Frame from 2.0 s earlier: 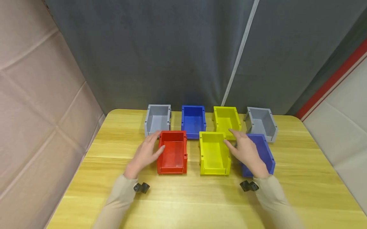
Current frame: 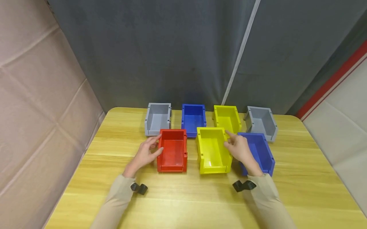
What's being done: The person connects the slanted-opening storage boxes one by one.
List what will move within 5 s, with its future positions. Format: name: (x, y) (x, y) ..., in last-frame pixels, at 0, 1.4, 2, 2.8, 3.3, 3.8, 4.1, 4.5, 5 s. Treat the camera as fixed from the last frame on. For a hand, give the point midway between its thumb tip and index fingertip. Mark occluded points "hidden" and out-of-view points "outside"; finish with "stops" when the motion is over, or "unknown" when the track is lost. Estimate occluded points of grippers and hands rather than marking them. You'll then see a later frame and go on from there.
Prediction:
yellow storage box: (214, 150) (203, 144) (203, 145) (203, 144) (203, 145) (203, 146) stops
right hand: (227, 137) (217, 130) (217, 131) (215, 130) (216, 132) (215, 132) (215, 131) (190, 137) (185, 141)

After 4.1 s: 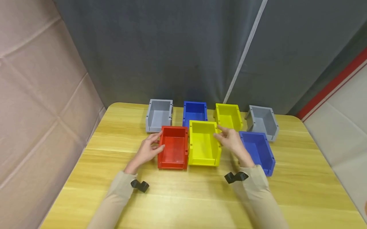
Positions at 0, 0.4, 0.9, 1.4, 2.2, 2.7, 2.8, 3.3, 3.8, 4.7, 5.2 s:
right hand: (217, 129) (192, 134) (186, 138) (186, 139) unknown

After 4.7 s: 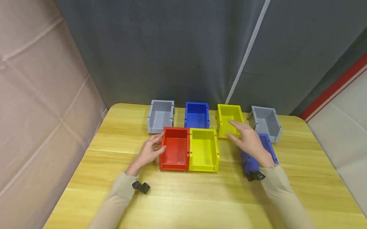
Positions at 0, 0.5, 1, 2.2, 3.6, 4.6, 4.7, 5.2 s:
blue storage box: (259, 155) (259, 155) (259, 155) (258, 155) (238, 145) stops
right hand: (229, 128) (252, 132) (269, 139) (272, 144) (252, 131) (250, 131) stops

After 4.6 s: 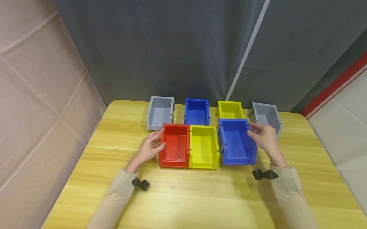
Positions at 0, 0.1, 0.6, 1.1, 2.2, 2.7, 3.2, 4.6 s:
blue storage box: (237, 142) (237, 142) (237, 143) (236, 143) (236, 143) (236, 143) (236, 144) (233, 148)
right hand: (251, 128) (251, 128) (251, 131) (241, 126) (222, 134) (222, 135) (221, 136) (218, 140)

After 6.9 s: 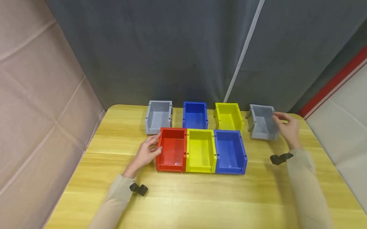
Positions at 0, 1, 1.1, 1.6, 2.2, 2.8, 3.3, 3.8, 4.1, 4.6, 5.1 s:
gray storage box: (263, 122) (263, 122) (263, 122) (263, 123) (265, 123) (271, 127) (269, 139) (266, 147) stops
right hand: (276, 115) (278, 118) (278, 118) (278, 119) (283, 120) (288, 122) (288, 134) (285, 141) (284, 142) (283, 141) (280, 141)

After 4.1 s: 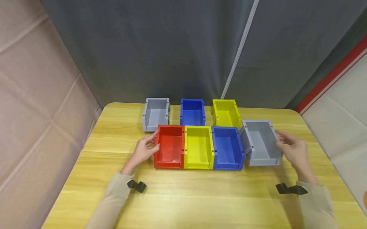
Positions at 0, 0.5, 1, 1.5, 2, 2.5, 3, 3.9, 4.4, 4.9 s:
gray storage box: (262, 143) (261, 143) (261, 143) (260, 143) (261, 143) (261, 143) (260, 144) (258, 146) (255, 149) hidden
right hand: (280, 137) (279, 137) (277, 136) (256, 131) (248, 134) (247, 135) (247, 134) (244, 138) (243, 141) unknown

